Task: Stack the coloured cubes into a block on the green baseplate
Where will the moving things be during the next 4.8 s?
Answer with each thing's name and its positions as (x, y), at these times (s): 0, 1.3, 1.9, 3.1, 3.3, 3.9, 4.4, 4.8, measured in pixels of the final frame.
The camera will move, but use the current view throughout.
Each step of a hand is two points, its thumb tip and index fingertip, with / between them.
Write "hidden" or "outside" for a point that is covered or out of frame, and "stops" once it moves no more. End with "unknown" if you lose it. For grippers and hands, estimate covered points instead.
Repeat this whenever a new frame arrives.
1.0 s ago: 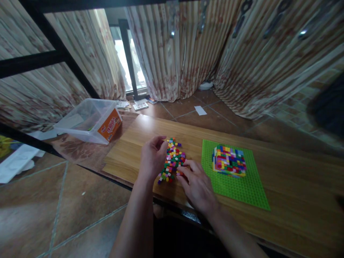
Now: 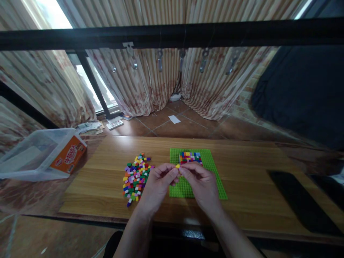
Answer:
yellow cube: (177, 166) (178, 164) (181, 167) (190, 170) (193, 172) (210, 167) (203, 169) (203, 169)
left hand: (181, 169)/(180, 173) (181, 167)/(179, 169) (183, 170)/(182, 172) (192, 174)/(191, 175) (195, 176)/(194, 179) (189, 172)/(188, 172) (184, 169)/(183, 170) (183, 169)/(183, 170)
right hand: (181, 169)/(179, 170) (203, 169)/(202, 169) (199, 170)/(203, 168) (195, 171)/(192, 169) (193, 173)/(191, 174) (210, 167)/(210, 166) (201, 169)/(201, 169) (202, 167)/(202, 168)

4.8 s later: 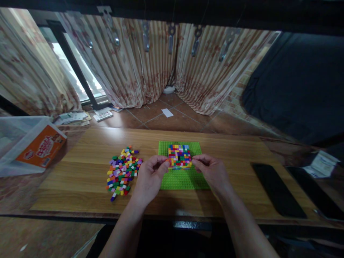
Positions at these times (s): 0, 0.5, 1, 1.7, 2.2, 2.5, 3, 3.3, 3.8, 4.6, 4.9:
orange cube: (168, 161) (168, 160) (168, 161) (169, 161) (171, 163) (175, 165) (179, 166) (190, 161) (186, 161) hidden hidden
left hand: (171, 163)/(170, 164) (170, 163)/(170, 164) (169, 163)/(170, 164) (170, 164)/(171, 165) (173, 165)/(173, 166) (177, 167)/(178, 166) (181, 169)/(183, 167) (161, 159)/(161, 156) (169, 163)/(169, 158) (167, 160)/(166, 155) (172, 163)/(172, 161)
right hand: (191, 160)/(191, 161) (189, 158)/(191, 163) (189, 163)/(192, 161) (187, 160)/(190, 162) (187, 157)/(189, 160) (183, 164)/(182, 163) (183, 165)/(181, 167) (192, 160)/(191, 163) (185, 161)/(188, 161) (197, 153)/(198, 159) (198, 151)/(196, 154)

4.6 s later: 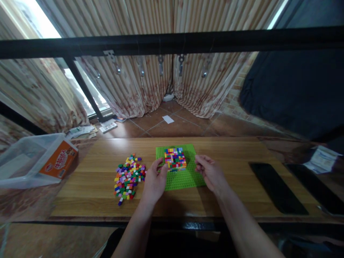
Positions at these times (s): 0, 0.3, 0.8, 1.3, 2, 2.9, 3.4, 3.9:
green baseplate with cube block: (177, 166) (181, 168) (187, 169) (187, 168) (187, 179) (186, 173) (187, 176) (189, 178)
left hand: (168, 165)/(167, 160) (172, 167)/(173, 166) (181, 183)/(181, 180) (113, 197)/(114, 201) (146, 249)/(148, 229) (200, 163)/(193, 158) (198, 159)/(189, 152) (132, 226)/(123, 209)
right hand: (194, 156)/(196, 163) (196, 155)/(195, 158) (203, 153)/(198, 157) (202, 170)/(195, 167) (208, 176)/(201, 170) unknown

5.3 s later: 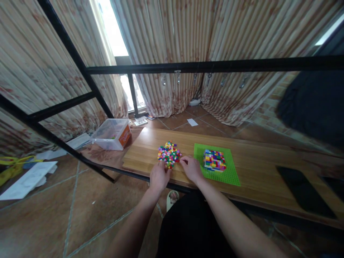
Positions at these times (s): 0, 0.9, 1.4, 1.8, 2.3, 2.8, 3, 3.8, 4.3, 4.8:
dark purple cube: hidden hidden hidden hidden hidden (203, 150) (214, 148) (206, 151) (206, 152) hidden
white cube: hidden hidden hidden hidden hidden hidden hidden (195, 140) (200, 142) (205, 143)
left hand: (169, 170)/(167, 166) (166, 163)/(165, 162) (166, 161)/(164, 160) (167, 160)/(165, 158) (177, 159)/(176, 154) (205, 151)/(204, 153) (214, 148)/(213, 150) (197, 138)/(195, 139) (200, 143)/(200, 141) (207, 143)/(204, 142)
right hand: (181, 160)/(179, 163) (172, 169)/(170, 165) (175, 163)/(172, 164) (178, 160)/(174, 160) (179, 153)/(176, 156) (204, 150)/(201, 151) (216, 146)/(212, 147) (207, 149)/(205, 150) (207, 149)/(204, 151) (212, 144)/(209, 145)

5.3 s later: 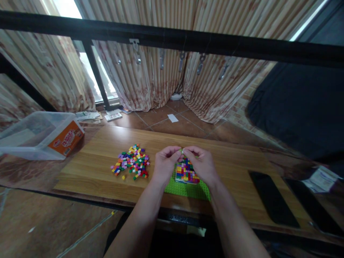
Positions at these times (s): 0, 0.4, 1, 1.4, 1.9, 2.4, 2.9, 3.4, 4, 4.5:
white cube: (182, 151) (189, 150) (181, 158) (180, 158) (180, 158) hidden hidden hidden hidden hidden
light green cube: hidden (176, 148) (167, 146) (170, 150) (172, 149) (182, 152) (181, 158) (182, 158) (181, 158) hidden
left hand: (185, 152)/(182, 151) (178, 148)/(175, 147) (170, 145)/(166, 145) (173, 148)/(170, 147) (175, 149)/(172, 149) (183, 155)/(182, 152) (172, 151)/(174, 151) (180, 158)/(183, 158) (181, 158)/(183, 157) (181, 154)/(183, 158)
right hand: (184, 151)/(181, 153) (189, 151)/(187, 151) (182, 157)/(180, 159) (181, 157)/(179, 160) (182, 157)/(179, 158) (183, 153)/(180, 153) (183, 159)/(181, 159) (182, 159)/(183, 160) (179, 159)/(180, 158) (190, 149)/(187, 153)

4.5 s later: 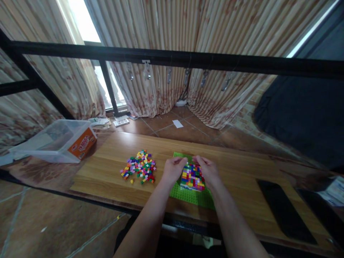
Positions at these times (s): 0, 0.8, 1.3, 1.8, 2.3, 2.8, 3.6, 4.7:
light purple cube: hidden hidden hidden (153, 164) (193, 154) (189, 164) hidden hidden
left hand: (187, 160)/(189, 164) (168, 151)/(172, 154) (125, 156)/(126, 154) (133, 154)/(134, 153) (166, 157)/(169, 156) (181, 164)/(187, 161) (189, 164)/(192, 164) (183, 160)/(185, 169)
right hand: (196, 155)/(192, 159) (179, 155)/(177, 155) (154, 165)/(154, 166) (154, 164)/(154, 166) (191, 155)/(190, 152) (190, 167)/(187, 163) (191, 166)/(186, 163) (196, 164)/(197, 170)

